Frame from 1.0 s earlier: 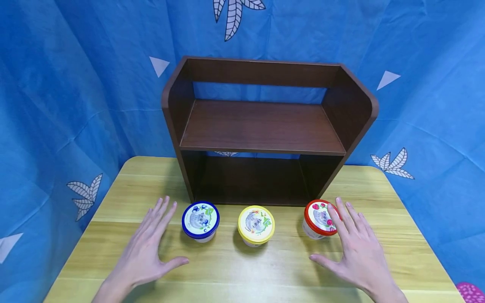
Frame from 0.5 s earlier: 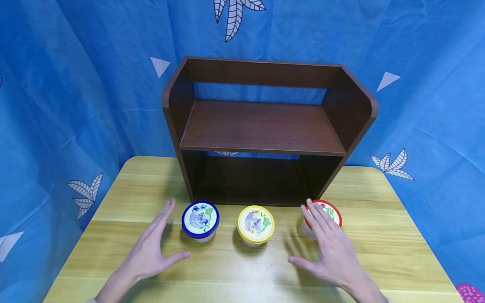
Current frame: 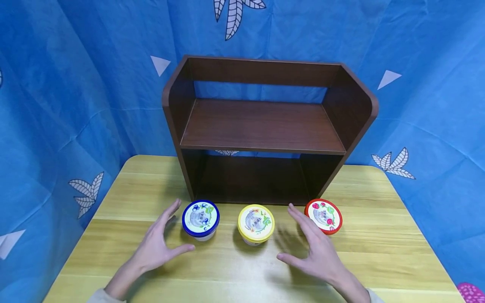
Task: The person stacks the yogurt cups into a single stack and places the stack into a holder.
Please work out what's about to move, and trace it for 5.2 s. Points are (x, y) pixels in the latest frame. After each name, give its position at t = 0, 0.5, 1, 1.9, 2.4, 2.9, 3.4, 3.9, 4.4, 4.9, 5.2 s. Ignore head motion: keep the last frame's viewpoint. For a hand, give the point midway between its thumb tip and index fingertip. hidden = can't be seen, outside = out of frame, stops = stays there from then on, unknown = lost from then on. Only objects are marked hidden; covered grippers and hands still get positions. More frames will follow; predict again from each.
yogurt cup with yellow lid: (256, 225) (256, 225) (256, 225) (256, 224) (256, 224) (256, 224) (258, 221) (255, 213) (246, 204) (237, 198) (230, 197)
left hand: (190, 221) (193, 221) (196, 220) (201, 219) stops
right hand: (283, 230) (274, 227) (267, 226) (262, 223) (261, 224) (261, 224) (264, 220) (261, 212) (253, 203) (244, 198) (237, 197)

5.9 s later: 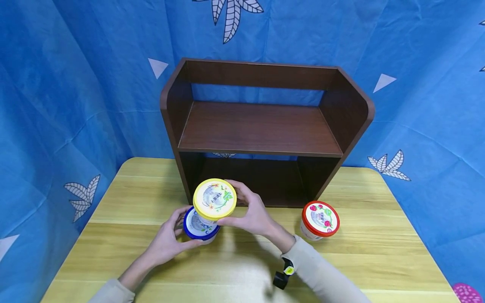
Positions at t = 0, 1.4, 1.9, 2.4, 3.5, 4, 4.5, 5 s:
yogurt cup with yellow lid: (214, 202) (203, 207) stops
right hand: (221, 199) (211, 205) (209, 205) (210, 205) (244, 200) (270, 200) (298, 202) (319, 203)

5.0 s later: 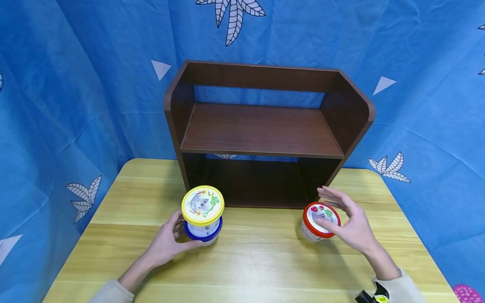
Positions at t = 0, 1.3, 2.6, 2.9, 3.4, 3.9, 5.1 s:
yogurt cup with red lid: (321, 221) (321, 221) (322, 222) (320, 222) (316, 222) (310, 221) (286, 208)
right hand: (320, 204) (330, 216) (327, 221) (325, 221) (322, 221) (315, 218) (292, 205)

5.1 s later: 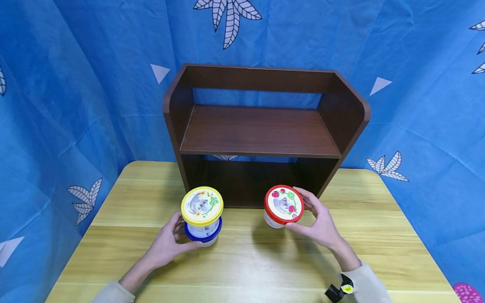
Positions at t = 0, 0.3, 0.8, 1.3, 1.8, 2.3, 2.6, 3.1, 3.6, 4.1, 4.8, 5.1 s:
yogurt cup with red lid: (283, 207) (278, 204) (270, 199) (264, 196) (258, 189) (248, 189) (242, 186) (232, 182) (220, 183) (211, 188) (204, 189) (201, 190)
right hand: (291, 205) (287, 202) (279, 197) (273, 194) (267, 187) (258, 185) (253, 183) (243, 178) (232, 179) (223, 182) (214, 182) (212, 182)

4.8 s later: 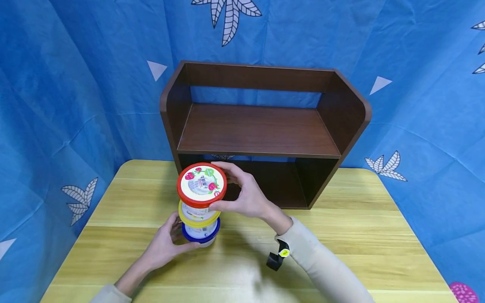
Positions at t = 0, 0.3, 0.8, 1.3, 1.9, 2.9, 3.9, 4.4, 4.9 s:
right hand: (212, 182) (211, 182) (209, 181) (211, 181) (230, 177) (280, 168) (355, 144) (376, 122) (372, 111)

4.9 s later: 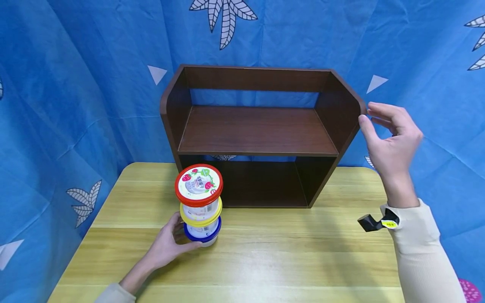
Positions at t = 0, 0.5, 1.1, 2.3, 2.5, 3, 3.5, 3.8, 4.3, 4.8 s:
yogurt cup with blue lid: (203, 234) (203, 234) (204, 235) (205, 225) (206, 223) (211, 217) (215, 208) (216, 200) (220, 188) (225, 173)
yogurt cup with yellow lid: (202, 221) (202, 221) (202, 221) (204, 209) (205, 206) (210, 198) (213, 185) (213, 175) (215, 159) (220, 139)
yogurt cup with red lid: (199, 190) (199, 190) (199, 190) (202, 177) (204, 174) (207, 163) (209, 147) (210, 134) (210, 114) (215, 90)
left hand: (199, 224) (199, 224) (199, 225) (201, 217) (202, 215) (207, 208) (210, 199) (211, 193) (213, 180) (218, 164)

